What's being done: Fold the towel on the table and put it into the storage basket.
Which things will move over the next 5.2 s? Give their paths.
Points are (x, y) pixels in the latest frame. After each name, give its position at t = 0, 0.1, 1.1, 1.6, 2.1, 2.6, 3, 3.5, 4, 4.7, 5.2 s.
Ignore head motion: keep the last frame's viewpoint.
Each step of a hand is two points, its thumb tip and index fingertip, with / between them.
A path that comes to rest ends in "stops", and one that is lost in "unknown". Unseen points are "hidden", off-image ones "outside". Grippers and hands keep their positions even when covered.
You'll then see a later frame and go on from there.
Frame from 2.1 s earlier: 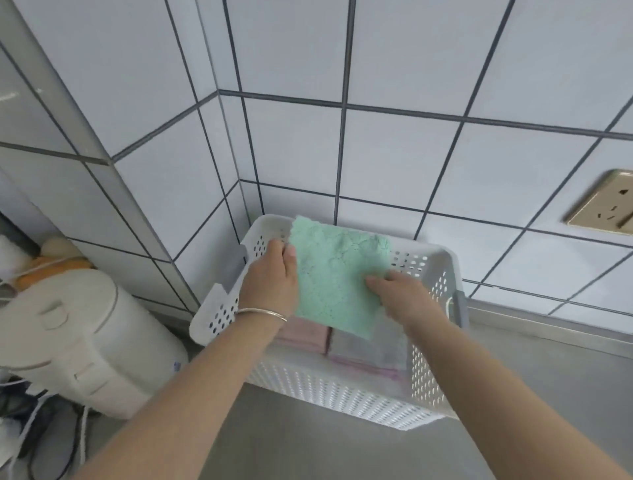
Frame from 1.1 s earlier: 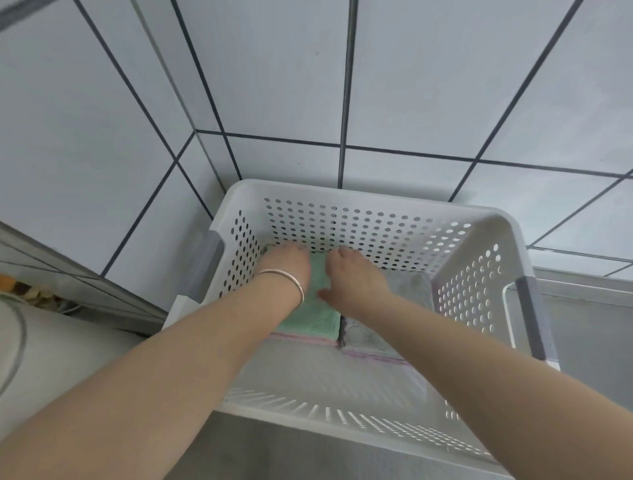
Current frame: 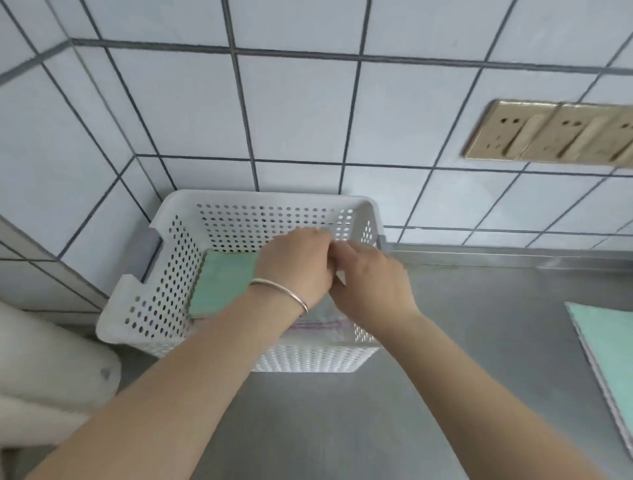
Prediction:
two-sided green and pink towel: (611, 361) (611, 361) (611, 361) outside outside outside outside (543, 297) (485, 406) (466, 410) (468, 410)
left hand: (331, 246)/(329, 249) (387, 275)/(379, 276) outside outside outside outside outside (505, 267)/(504, 259) outside (387, 334)/(389, 343) (377, 337)/(371, 338)
right hand: (338, 272)/(332, 261) (389, 302)/(381, 288) outside outside outside outside outside outside (604, 477)/outside (538, 353)/(530, 357) (539, 356)/(542, 354)

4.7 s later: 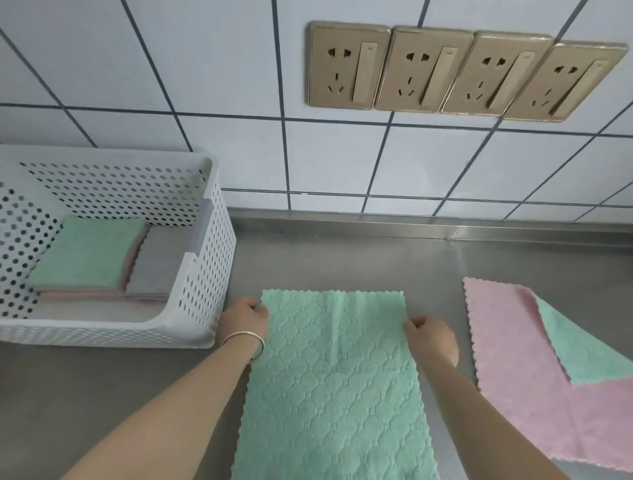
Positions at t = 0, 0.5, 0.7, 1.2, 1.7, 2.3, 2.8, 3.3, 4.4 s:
two-sided green and pink towel: (336, 381) (333, 381) (335, 381) (334, 384) (335, 388) (334, 449) (333, 416) stops
left hand: (259, 305)/(262, 314) (248, 308)/(244, 310) (274, 360)/(278, 356) outside (242, 448)/(268, 456) (239, 456)/(232, 467) (244, 378)/(248, 389) (248, 370)/(245, 371) (250, 409)/(244, 387)
right hand: (412, 324)/(407, 329) (413, 327)/(416, 325) (388, 392)/(390, 376) outside/(398, 476) (424, 470)/(407, 462) (423, 456)/(434, 476) (415, 382)/(408, 390) (415, 376)/(412, 386) (418, 407)/(433, 398)

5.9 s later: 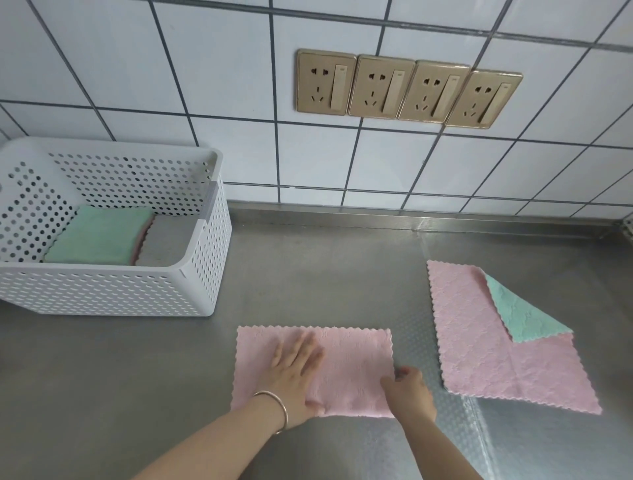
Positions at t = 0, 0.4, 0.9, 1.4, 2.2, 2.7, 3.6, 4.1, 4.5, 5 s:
two-sided green and pink towel: (316, 371) (316, 369) (288, 360) (274, 367) (277, 369) (277, 371) (284, 404) (293, 401) (208, 340) (66, 186)
left hand: (324, 400)/(323, 343) (340, 380)/(330, 335) (278, 329)/(276, 346) (241, 352)/(238, 368) (256, 372)/(255, 342) (267, 379)/(258, 349) (266, 404)/(264, 412) (281, 403)/(295, 424) unknown
right hand: (385, 383)/(396, 372) (381, 375)/(381, 363) (288, 395)/(297, 348) (303, 408)/(294, 360) (292, 385)/(296, 350) (286, 385)/(298, 352) (321, 398)/(325, 407) (310, 376)/(309, 382) (233, 320)/(229, 318) (114, 179)/(106, 190)

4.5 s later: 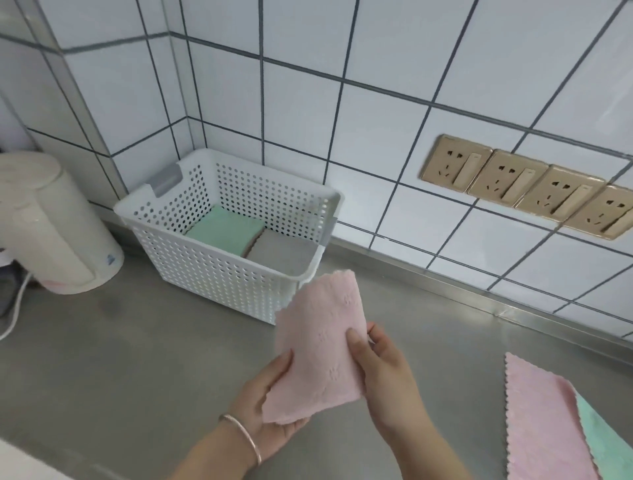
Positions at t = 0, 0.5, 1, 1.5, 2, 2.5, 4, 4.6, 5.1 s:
two-sided green and pink towel: (318, 346) (251, 199) (276, 240) (281, 260) (279, 258) (275, 257) hidden hidden (278, 249)
two-sided pink and green towel: (559, 431) (559, 431) (559, 431) (559, 431) (559, 431) (559, 431) (559, 431) outside (524, 429)
right hand: (348, 337)/(335, 335) (278, 197)/(270, 203) (296, 235)/(299, 239) (305, 257)/(309, 257) (283, 253)/(291, 236) (280, 241)/(288, 240) outside outside outside/(594, 478)

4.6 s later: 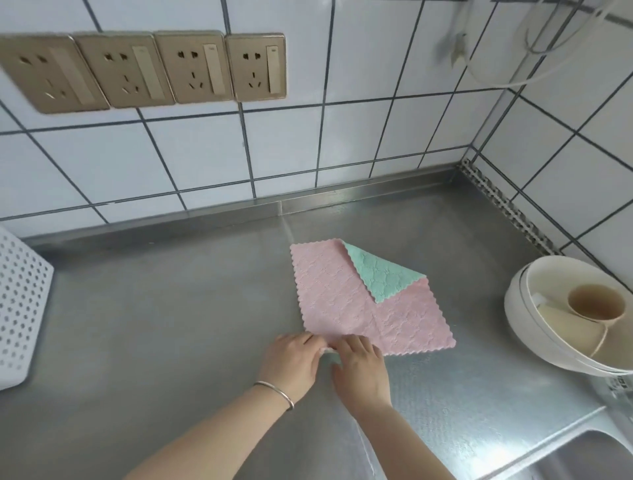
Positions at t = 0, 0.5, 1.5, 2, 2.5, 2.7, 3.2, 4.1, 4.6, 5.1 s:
two-sided pink and green towel: (366, 297) (240, 328) (143, 374) (156, 378) (174, 371) (174, 371) (174, 372) (173, 387) (188, 375) (188, 373)
left hand: (317, 354)/(319, 364) (97, 303)/(129, 295) (30, 476)/(50, 462) outside outside/(127, 431) outside/(126, 426) (67, 477)/(102, 439) (65, 412)/(76, 411) (89, 374)/(97, 380) (91, 375)/(85, 392)
right hand: (337, 392)/(330, 369) (338, 326)/(325, 319) (252, 424)/(234, 411) (250, 433)/(249, 422) (224, 451)/(229, 400) (228, 444)/(234, 397) (254, 413)/(241, 404) (244, 356)/(237, 362) (248, 327)/(245, 332) (249, 319)/(251, 326)

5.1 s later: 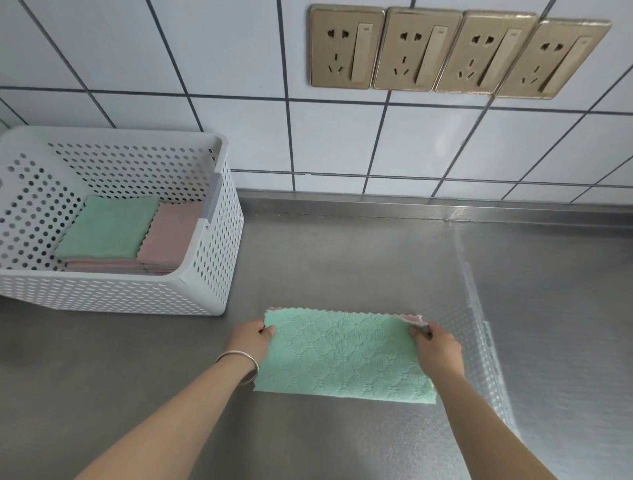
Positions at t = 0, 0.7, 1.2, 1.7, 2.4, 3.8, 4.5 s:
two-sided pink and green towel: (344, 354) (341, 354) (340, 353) (345, 354) (321, 348) (304, 348) (308, 351)
left hand: (271, 326)/(267, 341) (279, 345)/(276, 318) (280, 372)/(277, 337) (357, 387)/(354, 327) (352, 312)/(341, 334) (283, 338)/(272, 339) (310, 361)/(302, 325)
right hand: (416, 326)/(413, 332) (396, 349)/(395, 338) (383, 342)/(397, 310) (417, 363)/(419, 361) (346, 366)/(336, 354) (330, 396)/(327, 341) (320, 344)/(333, 327)

